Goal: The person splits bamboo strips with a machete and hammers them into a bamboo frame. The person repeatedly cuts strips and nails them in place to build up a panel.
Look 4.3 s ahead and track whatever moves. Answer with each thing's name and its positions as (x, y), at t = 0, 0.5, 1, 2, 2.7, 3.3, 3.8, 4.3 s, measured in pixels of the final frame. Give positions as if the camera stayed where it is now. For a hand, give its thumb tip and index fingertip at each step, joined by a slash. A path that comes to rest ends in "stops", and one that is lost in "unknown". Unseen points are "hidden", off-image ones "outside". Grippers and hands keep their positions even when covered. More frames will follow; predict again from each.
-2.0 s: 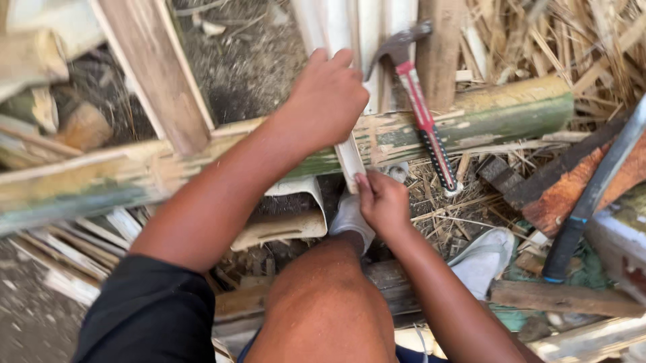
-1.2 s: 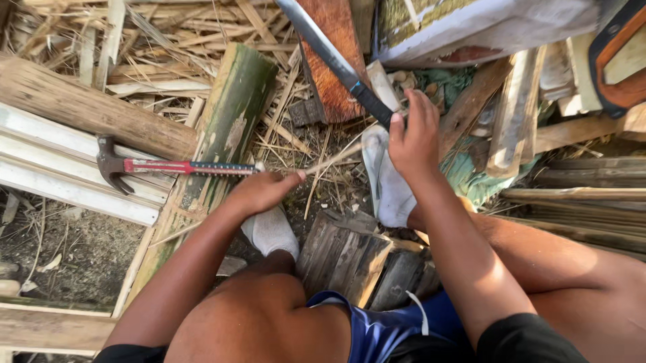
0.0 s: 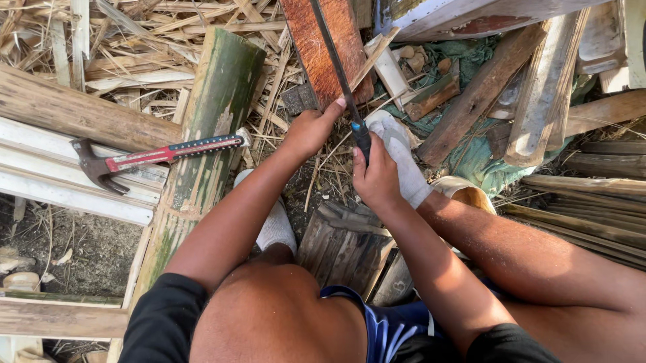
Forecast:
machete with black handle: (336, 63) (340, 62) (348, 52) (431, 37) (357, 87) (319, 52) (324, 61) outside
pale split bamboo strip: (333, 107) (336, 104) (339, 108) (396, 84) (340, 118) (318, 104) (294, 154) (208, 137)
left hand: (342, 100)/(325, 128) (343, 99)/(327, 132) (299, 170)/(289, 169) (278, 173)/(271, 159) (268, 203)/(260, 192) (277, 180)/(272, 174) (275, 188)/(272, 182) (228, 177)/(237, 177)
right hand: (356, 150)/(369, 130) (357, 151)/(368, 132) (357, 151)/(371, 135) (378, 140)/(384, 135) (351, 159)/(362, 161) (350, 133)/(360, 135) (345, 139)/(355, 138) (358, 96)/(379, 71)

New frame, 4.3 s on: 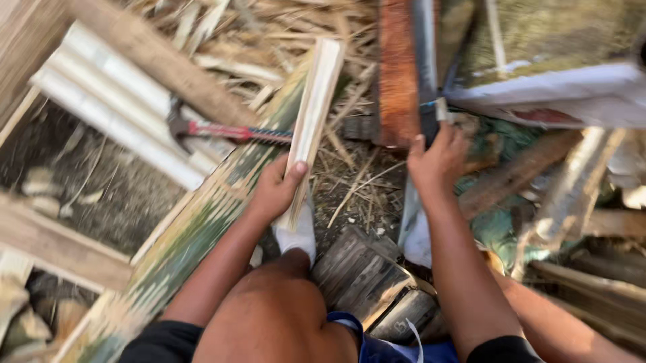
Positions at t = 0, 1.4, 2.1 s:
claw hammer with red and black handle: (232, 132) (240, 150) (199, 200)
pale split bamboo strip: (311, 126) (133, 215) (133, 215)
left hand: (302, 166)/(302, 171) (257, 296)/(263, 295) (259, 259)/(256, 251)
right hand: (420, 137)/(443, 122) (278, 164)/(275, 144) (233, 224)/(241, 209)

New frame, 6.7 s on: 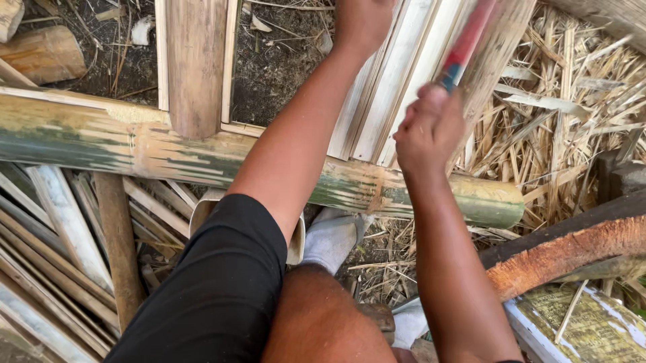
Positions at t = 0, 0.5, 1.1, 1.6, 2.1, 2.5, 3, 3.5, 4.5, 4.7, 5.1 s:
claw hammer with red and black handle: (468, 40) (517, 54) (433, 62) (365, 180) (370, 195) (376, 206) (387, 208) (378, 223) (399, 236) (378, 198) (373, 192)
pale split bamboo strip: hidden hidden (364, 89) (366, 103) (366, 103) (366, 103) (365, 102) (363, 99) (363, 94) (365, 91) (369, 84)
right hand: (436, 89)/(421, 98) (445, 92)/(431, 96) (423, 115)/(417, 130) (367, 220)/(374, 220) (379, 235)/(388, 232) (379, 241)/(384, 240) (382, 244)/(380, 245) (374, 246)/(376, 241) (383, 263)/(378, 248) (379, 237)/(379, 233) (378, 233)/(384, 231)

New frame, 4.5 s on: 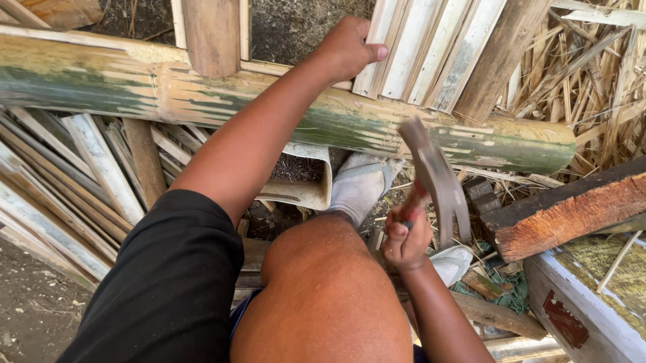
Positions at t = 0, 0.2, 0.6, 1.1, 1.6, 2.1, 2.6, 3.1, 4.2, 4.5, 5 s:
claw hammer with red and black handle: (420, 194) (398, 155) (394, 149) (426, 178) (407, 147) (449, 80) (452, 104) stops
pale split bamboo strip: (383, 38) (385, 35) (389, 27) (389, 27) (392, 23) outside stops
pale split bamboo strip: hidden hidden hidden hidden hidden hidden hidden hidden (154, 39) (140, 42) (319, 61)
brown mottled bamboo strip: hidden hidden hidden hidden hidden hidden hidden hidden (164, 6) outside outside
white bamboo strip: hidden hidden hidden hidden hidden hidden hidden (59, 280) (168, 48) (169, 10) (169, 10)
left hand: (389, 49)/(385, 42) (388, 48)/(383, 42) (389, 45)/(383, 40) (388, 46)/(385, 37) (389, 48)/(384, 43) (225, 154)/(220, 144) (117, 242)/(101, 235) (109, 258)/(92, 261) outside outside outside
right hand: (401, 219)/(396, 205) (398, 193)/(398, 190) (398, 190)/(404, 188) (415, 191)/(415, 183) (414, 185)/(424, 178) (399, 166)/(409, 145) (331, 180)/(333, 168) (329, 170)/(332, 159) (353, 179)/(353, 168) (345, 172)/(345, 161) (330, 153)/(335, 130)

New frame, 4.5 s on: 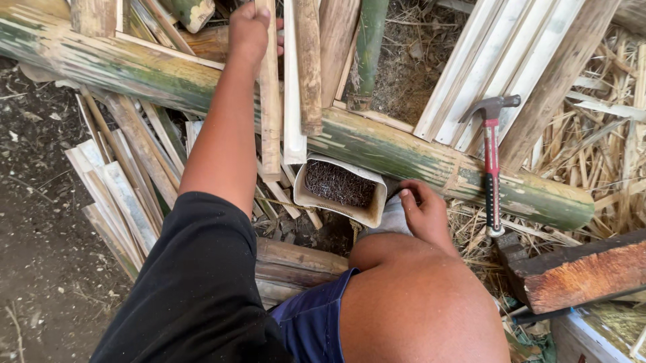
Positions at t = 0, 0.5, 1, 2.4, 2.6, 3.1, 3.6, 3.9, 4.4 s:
machete with black handle: hidden (580, 314) (580, 314) (580, 314) (580, 314) (580, 314) (586, 341) (584, 333) (579, 314)
pale split bamboo strip: (268, 76) (405, 103) (440, 104) (467, 127) (524, 199) (563, 305) (536, 292) (531, 296) (535, 300)
left hand: (264, 8)/(272, 6) (456, 22)/(441, 19) (475, 52)/(469, 53) (475, 131)/(479, 131) (546, 194)/(552, 182) (581, 317)/(534, 290) (547, 301)/(510, 291) (541, 303)/(505, 288) (545, 306)/(507, 290)
right hand: (404, 193)/(404, 185) (400, 171)/(405, 155) (415, 168)/(410, 174) (440, 181)/(435, 185) (503, 238)/(514, 226) outside (539, 340)/(543, 348) (525, 336)/(517, 331) (516, 322)/(506, 319)

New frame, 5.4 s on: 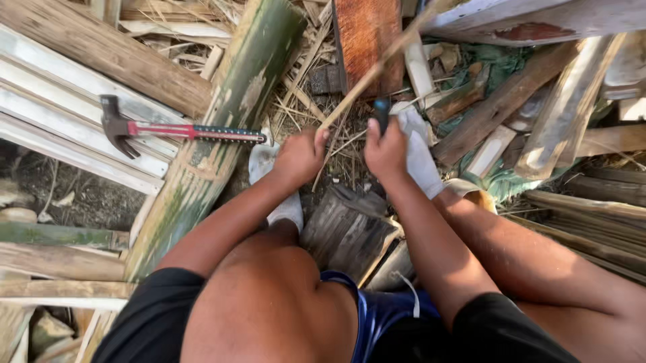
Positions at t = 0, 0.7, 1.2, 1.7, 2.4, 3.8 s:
claw hammer with red and black handle: (177, 131) (177, 131) (177, 131) (177, 131) (177, 131) (180, 185)
machete with black handle: (382, 55) (365, 50) (355, 72) (360, 25) (363, 111) hidden
pale split bamboo strip: (361, 86) (363, 75) (356, 107) (324, 115) (92, 200) (130, 215)
left hand: (324, 145)/(315, 150) (318, 148)/(307, 158) (318, 153)/(310, 158) (316, 129)/(318, 147) (79, 192)/(80, 184) (239, 246)/(235, 237)
right hand: (371, 134)/(379, 136) (365, 133)/(374, 133) (363, 137)/(372, 136) (364, 122)/(371, 124) (275, 138)/(269, 115) (205, 208)/(203, 194)

